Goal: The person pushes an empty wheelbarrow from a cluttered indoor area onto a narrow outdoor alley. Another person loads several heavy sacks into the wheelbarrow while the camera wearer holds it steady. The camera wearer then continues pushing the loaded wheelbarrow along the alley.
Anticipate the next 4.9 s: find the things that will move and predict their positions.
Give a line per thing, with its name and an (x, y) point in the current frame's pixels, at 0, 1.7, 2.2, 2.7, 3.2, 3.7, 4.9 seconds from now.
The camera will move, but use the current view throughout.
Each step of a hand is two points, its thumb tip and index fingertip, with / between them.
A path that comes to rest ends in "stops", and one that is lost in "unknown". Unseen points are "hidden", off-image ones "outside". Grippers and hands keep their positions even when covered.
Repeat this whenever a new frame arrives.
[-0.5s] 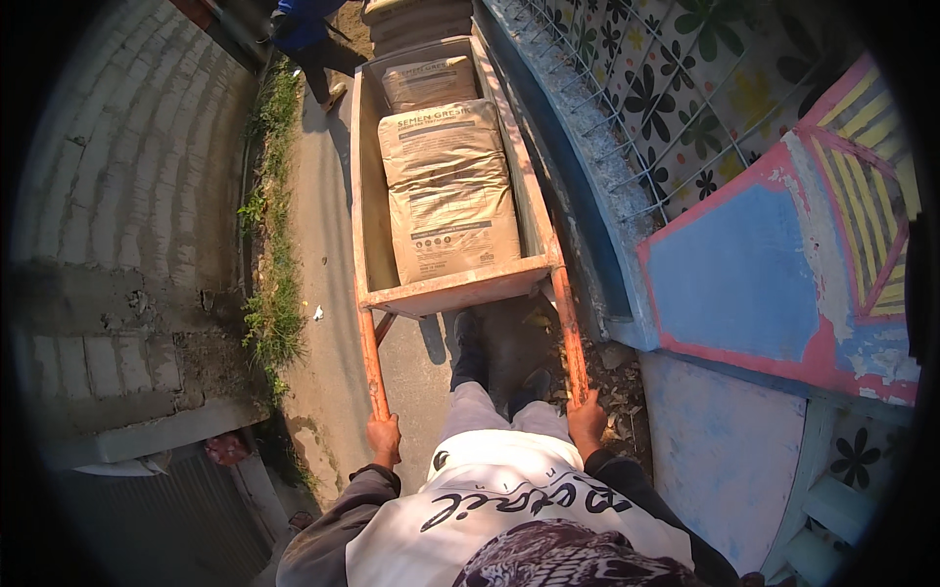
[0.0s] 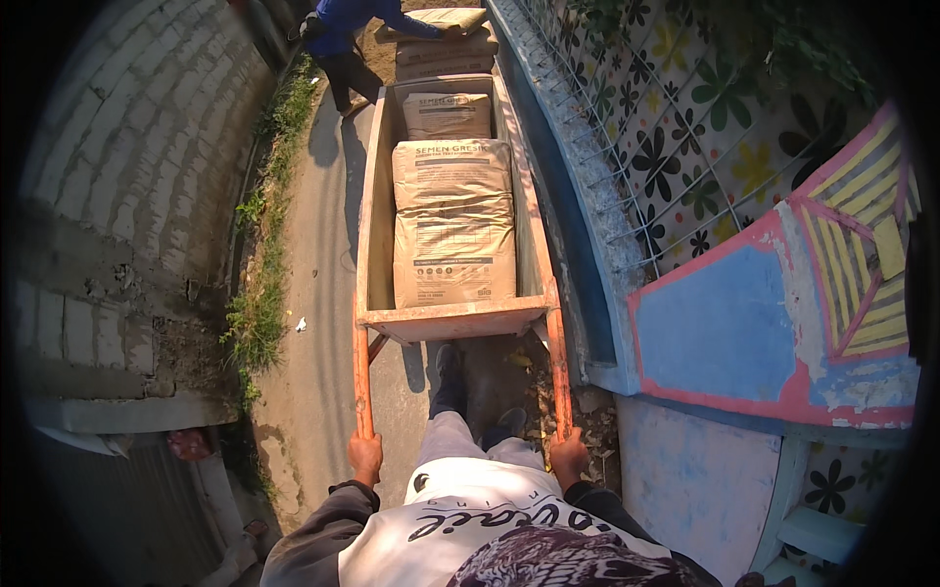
left hand: (377, 435)/(366, 435) (380, 437)/(367, 437) (379, 438)/(365, 438) (380, 433)/(363, 433) (464, 205)/(451, 176) (448, 263)/(435, 232) (375, 395)/(336, 385)

